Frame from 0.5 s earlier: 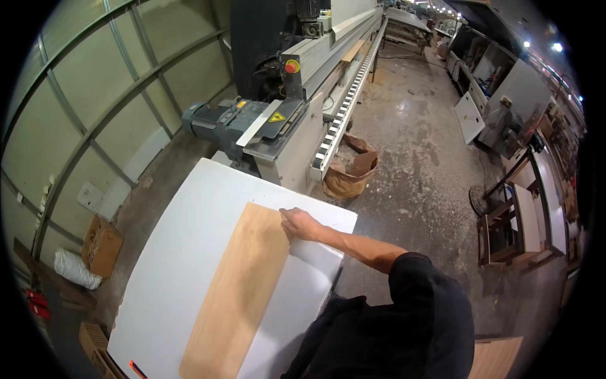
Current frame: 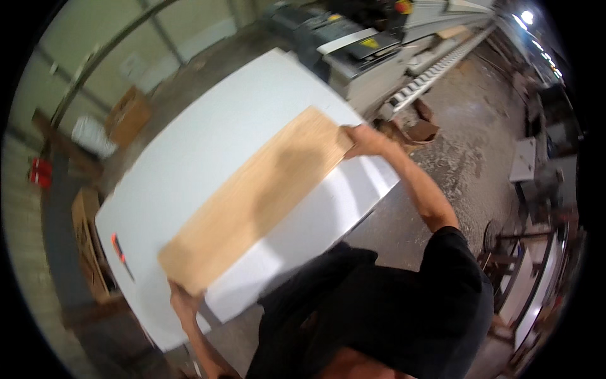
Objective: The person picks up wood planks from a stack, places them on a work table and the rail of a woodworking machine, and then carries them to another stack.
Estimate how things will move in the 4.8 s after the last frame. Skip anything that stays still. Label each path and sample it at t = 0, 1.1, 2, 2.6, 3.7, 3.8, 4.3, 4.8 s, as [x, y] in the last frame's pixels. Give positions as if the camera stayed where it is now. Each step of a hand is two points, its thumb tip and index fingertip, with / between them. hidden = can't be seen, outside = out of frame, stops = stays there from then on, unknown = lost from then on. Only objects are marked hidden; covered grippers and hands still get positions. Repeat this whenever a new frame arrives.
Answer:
stack of light wood planks: [256, 197] [257, 198] [268, 195] [268, 195] [268, 195] [268, 195] [268, 195] [270, 229]
light wood plank: [452, 31] [452, 31] [452, 31] [383, 59] [339, 73] [331, 76] [306, 134] [251, 230]
left hand: [202, 289]/[176, 276] [203, 286]/[174, 272] [177, 278]/[164, 269] [244, 182]/[231, 169] [261, 133]/[255, 133] [248, 147]/[243, 147] [181, 267]/[174, 267] [180, 273]/[171, 272]
right hand: [347, 159]/[340, 132] [347, 160]/[340, 131] [373, 91]/[379, 77] [386, 69]/[393, 60] [397, 57]/[404, 58] [395, 57]/[400, 59] [350, 118]/[362, 115] [353, 167]/[364, 160]

